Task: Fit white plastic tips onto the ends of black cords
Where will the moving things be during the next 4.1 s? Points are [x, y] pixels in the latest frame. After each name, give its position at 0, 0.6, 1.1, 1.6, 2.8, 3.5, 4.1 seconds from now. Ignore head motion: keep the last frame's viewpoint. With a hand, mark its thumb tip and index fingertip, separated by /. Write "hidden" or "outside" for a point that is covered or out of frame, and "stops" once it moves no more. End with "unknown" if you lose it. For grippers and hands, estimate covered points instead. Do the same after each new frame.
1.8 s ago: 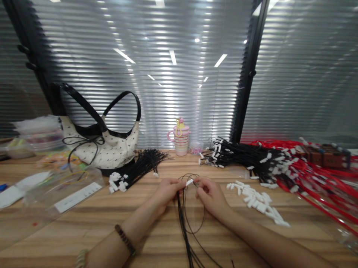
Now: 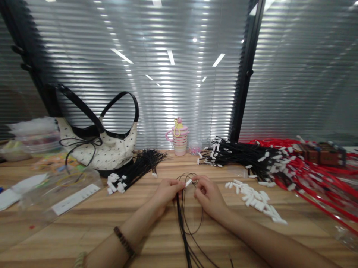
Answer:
right hand: [199, 191]/[200, 195] [199, 190]/[199, 194] [199, 190]/[193, 186] [199, 190]/[191, 183] [198, 190]/[192, 192] [198, 191]/[198, 194] [198, 188]/[195, 193]

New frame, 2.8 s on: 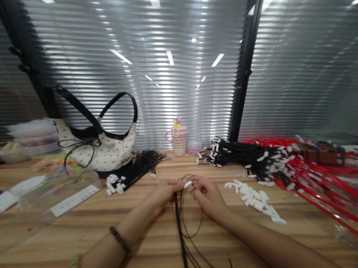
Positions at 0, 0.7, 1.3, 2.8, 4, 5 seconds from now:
right hand: [197, 191]/[191, 192] [197, 191]/[197, 195] [197, 189]/[194, 194] [206, 173]/[206, 177] [194, 191]/[193, 197] [195, 192]/[194, 198]

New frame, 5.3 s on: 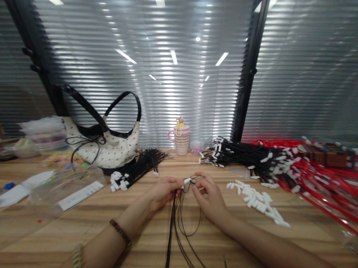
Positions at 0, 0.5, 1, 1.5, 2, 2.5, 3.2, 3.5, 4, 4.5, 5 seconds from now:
bunch of black cords with white tips: [174, 208] [169, 197] [170, 197] [170, 207] [170, 206] [169, 206] [168, 209] stops
left hand: [186, 184]/[185, 187] [176, 169]/[176, 171] [179, 172]/[181, 177] [185, 186]/[181, 191] [182, 182]/[179, 187] [182, 182]/[179, 187] [184, 184]/[181, 188] [183, 184]/[180, 189] [183, 182]/[181, 186] [183, 182]/[181, 186] [183, 184]/[181, 189]
right hand: [195, 189]/[194, 194] [196, 197]/[194, 197] [199, 171]/[191, 176] [183, 159]/[184, 161] [176, 213]/[175, 212] [188, 208]/[184, 208] [210, 153]/[206, 157] [191, 189]/[194, 199] [194, 192]/[198, 201] [194, 191]/[196, 200] [193, 195]/[194, 202]

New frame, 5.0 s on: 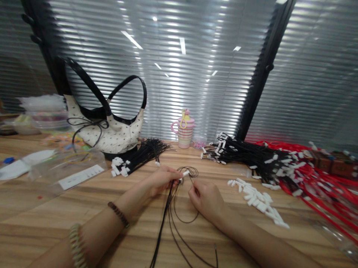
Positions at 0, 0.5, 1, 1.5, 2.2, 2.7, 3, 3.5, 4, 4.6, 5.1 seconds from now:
bunch of black cords with white tips: [169, 200] [168, 204] [167, 204] [167, 185] [173, 198] stops
left hand: [185, 176]/[182, 180] [186, 181]/[183, 186] [186, 180]/[183, 185] [175, 156]/[177, 157] [190, 179]/[186, 187] [188, 179]/[186, 186] [190, 177]/[185, 185] [187, 175]/[184, 181] stops
right hand: [194, 188]/[195, 194] [194, 185]/[192, 189] [194, 186]/[186, 181] [192, 181]/[192, 186] [197, 176]/[195, 169] [183, 194]/[180, 194] [205, 155]/[200, 158] [195, 173]/[196, 182] [194, 184]/[197, 193] stops

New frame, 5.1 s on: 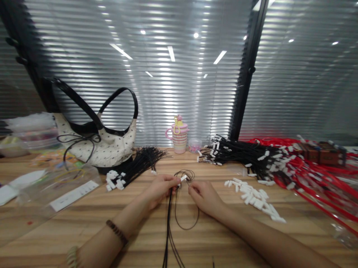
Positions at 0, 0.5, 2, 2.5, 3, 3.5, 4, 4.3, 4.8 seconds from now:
right hand: [191, 189]/[192, 197] [191, 189]/[194, 198] [192, 186]/[191, 189] [192, 187]/[192, 190] stops

